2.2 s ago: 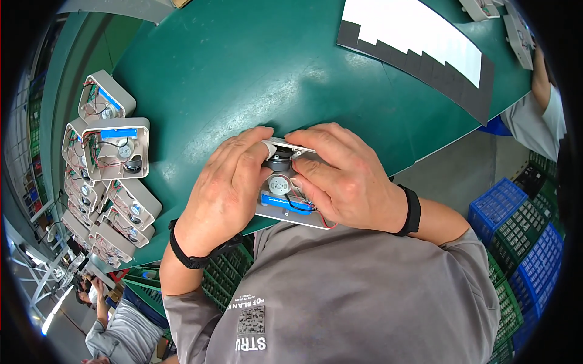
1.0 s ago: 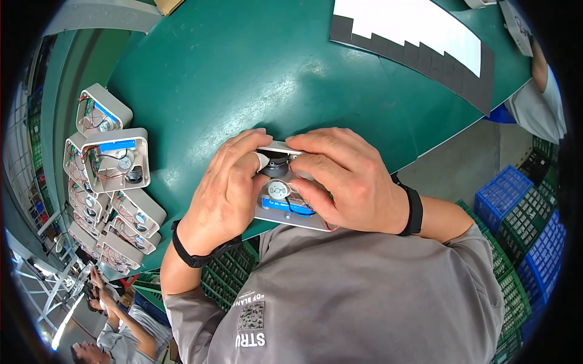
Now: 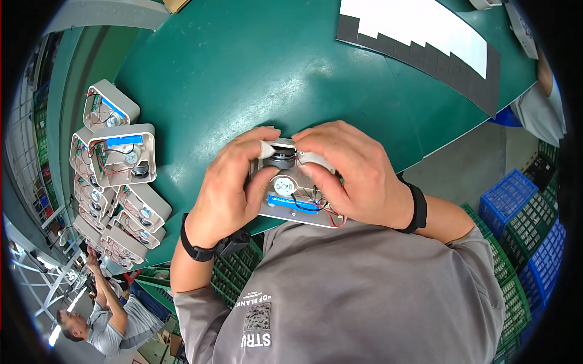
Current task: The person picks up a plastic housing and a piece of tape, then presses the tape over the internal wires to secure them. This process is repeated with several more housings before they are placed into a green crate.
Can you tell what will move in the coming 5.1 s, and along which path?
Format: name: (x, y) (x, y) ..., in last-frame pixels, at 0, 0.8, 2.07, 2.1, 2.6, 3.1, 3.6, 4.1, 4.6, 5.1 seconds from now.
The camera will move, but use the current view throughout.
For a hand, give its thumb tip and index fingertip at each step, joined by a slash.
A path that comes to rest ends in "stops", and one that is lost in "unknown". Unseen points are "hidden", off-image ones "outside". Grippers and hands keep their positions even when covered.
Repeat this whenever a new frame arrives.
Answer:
beige plastic housing with blue battery: (297, 184) (288, 187) (309, 175) (322, 168) (506, 42) (511, 27) stops
beige plastic housing with blue battery: (123, 157) (123, 157) (123, 157) (123, 157) (123, 157) (122, 160) (122, 157) (134, 160) (125, 166) (126, 159)
white backing sheet with black tape strips: (422, 43) (422, 43) (422, 43) (422, 43) (422, 43) (422, 43) (423, 30) (418, 30) (421, 32) (424, 34)
left hand: (272, 172)/(264, 148) (268, 158)/(267, 140) (266, 133)/(261, 109) (270, 128)/(264, 103) (251, 157)/(241, 146) (174, 143)/(147, 145) (176, 117)/(147, 129) (174, 138)/(164, 153) (157, 175)/(147, 177) (150, 184)/(137, 184)
right hand: (310, 166)/(303, 152) (303, 142)/(289, 141) (338, 128)/(337, 124) (357, 121)/(355, 117) (525, 60)/(518, 64) (427, 44)/(421, 29) (392, 43)/(385, 34) (387, 39)/(383, 34) stops

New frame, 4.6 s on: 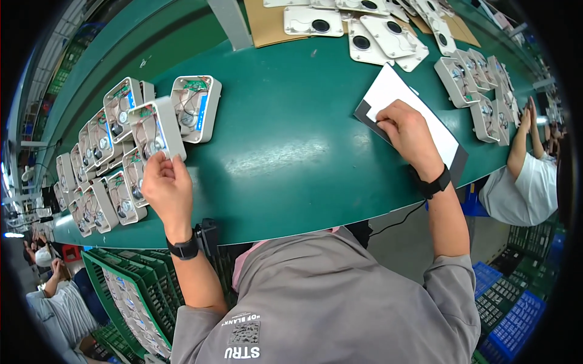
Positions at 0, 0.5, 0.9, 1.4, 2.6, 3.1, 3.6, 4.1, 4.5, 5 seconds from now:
beige plastic housing with blue battery: (157, 132) (165, 126) (199, 128) (304, 179) (294, 177) (291, 176) (280, 174) stops
white backing sheet with black tape strips: (410, 123) (412, 125) (412, 127) (415, 124) (398, 123) (377, 141) stops
small black tape strip: hidden hidden hidden hidden hidden (323, 170) (316, 183) (305, 183) (295, 183) (283, 183)
left hand: (176, 158)/(166, 154) (169, 159)/(159, 152) (189, 190)/(182, 181) (256, 201)/(265, 194) (318, 208)/(301, 185) (313, 205)/(297, 178) (284, 199)/(283, 170) (275, 193)/(264, 173) (274, 193)/(260, 172) (279, 193)/(268, 176)
right hand: (384, 124)/(382, 119) (384, 125)/(385, 121) (384, 123)/(382, 117) (387, 123)/(388, 123) (391, 127)/(387, 128) (330, 167)/(327, 168) (322, 179)/(321, 180) (297, 190)/(295, 186) (298, 183)/(296, 180) (291, 184)/(290, 178)

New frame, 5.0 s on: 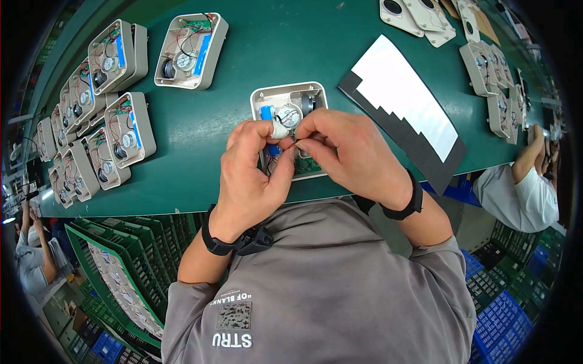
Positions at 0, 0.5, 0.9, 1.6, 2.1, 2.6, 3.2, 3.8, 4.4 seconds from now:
small black tape strip: (296, 141) (299, 138) (302, 139) (300, 142) (300, 141) (299, 142) (297, 140) (296, 146) (299, 153)
left hand: (288, 152)/(279, 131) (294, 148)/(285, 138) (296, 148)/(284, 139) (297, 148)/(283, 138) (292, 154)/(279, 130) (294, 155)/(286, 134) (291, 150)/(281, 128) (287, 150)/(276, 134) (288, 156)/(285, 145)
right hand: (305, 143)/(305, 135) (308, 140)/(307, 126) (311, 145)/(311, 132) (315, 146)/(313, 137) (315, 142)/(315, 136) (315, 142)/(315, 135) (313, 145)/(310, 139) (313, 148)/(311, 140) (312, 154)/(312, 150)

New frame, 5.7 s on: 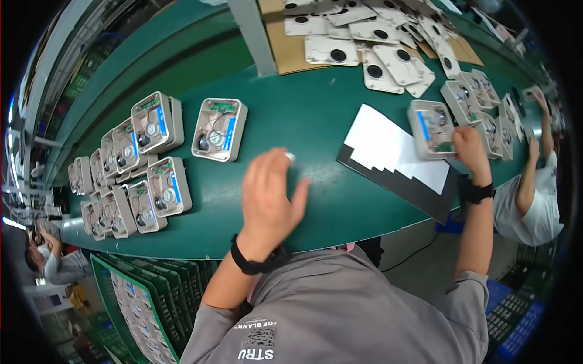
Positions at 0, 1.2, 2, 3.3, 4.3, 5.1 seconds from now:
beige plastic housing with blue battery: (489, 136) (489, 136) (484, 133) (473, 136) stops
beige plastic housing with blue battery: (432, 129) (441, 107) (462, 93) stops
beige plastic housing with blue battery: (220, 130) (247, 168) (245, 171) (268, 189) (265, 192) (254, 193)
white backing sheet with black tape strips: (399, 159) (399, 159) (399, 159) (383, 151) (369, 162) (369, 162)
left hand: (301, 183)/(287, 158) (233, 198)/(229, 182) (250, 205)/(239, 188) (286, 211)/(257, 192) (281, 215)/(274, 208) (272, 216)/(266, 208)
right hand: (453, 132)/(452, 143) (453, 133)/(453, 115) (476, 120)/(483, 109) (382, 168)/(381, 165) (311, 184)/(308, 183) (280, 204)/(278, 198)

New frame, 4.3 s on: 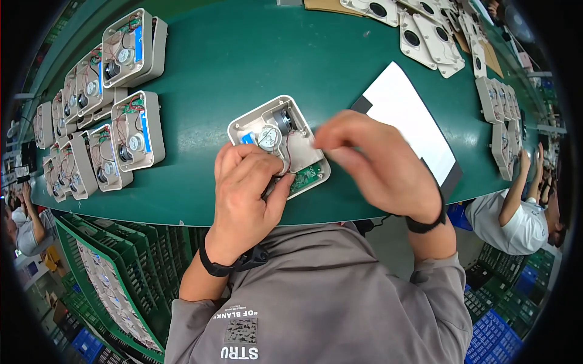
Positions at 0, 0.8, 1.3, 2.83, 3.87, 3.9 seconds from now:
beige plastic housing with blue battery: (278, 147) (263, 147) (280, 152) (284, 133) (285, 151) (285, 152)
left hand: (286, 177)/(281, 168) (275, 177)/(271, 167) (289, 179)/(281, 169) (309, 161)/(305, 160) (288, 179)/(281, 171) (292, 180)/(285, 172)
right hand: (342, 148)/(338, 146) (292, 165)/(291, 158) (301, 170)/(301, 161) (317, 146)/(318, 145) (305, 172)/(300, 166) (307, 173)/(303, 168)

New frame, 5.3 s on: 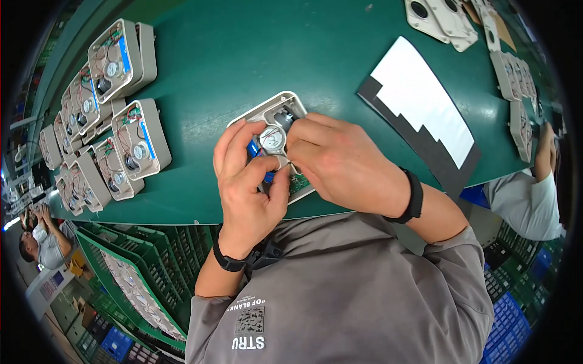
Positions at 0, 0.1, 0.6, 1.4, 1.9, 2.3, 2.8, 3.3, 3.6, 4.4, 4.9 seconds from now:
beige plastic housing with blue battery: (275, 148) (269, 149) (312, 137) (526, 135) stops
beige plastic housing with blue battery: (141, 139) (141, 139) (141, 139) (135, 136) (148, 133) (244, 122) (271, 129) (270, 133) (270, 127) (273, 158) (272, 160)
white backing sheet with black tape strips: (421, 111) (421, 111) (421, 111) (402, 102) (408, 112) (409, 109) (406, 105) (402, 107) (403, 109) (397, 119) (397, 119)
small black tape strip: hidden hidden hidden hidden hidden hidden hidden hidden hidden (319, 151) (315, 168)
left hand: (276, 171)/(272, 165) (272, 171)/(267, 166) (296, 176)/(286, 147) (150, 151)/(133, 149) (163, 154)/(152, 149) (236, 169)/(233, 160) (270, 176)/(267, 160) (288, 151)/(260, 126) (321, 144)/(295, 135) (303, 189)/(290, 177) (292, 185)/(287, 179)
right hand: (300, 165)/(294, 159) (296, 165)/(292, 157) (359, 140)/(362, 139) (415, 116)/(411, 99) (437, 152)/(437, 124) (409, 132)/(407, 117) (410, 124)/(410, 120) (418, 126)/(418, 123) (423, 126)/(423, 125) (328, 147)/(322, 147) (327, 158)/(321, 157)

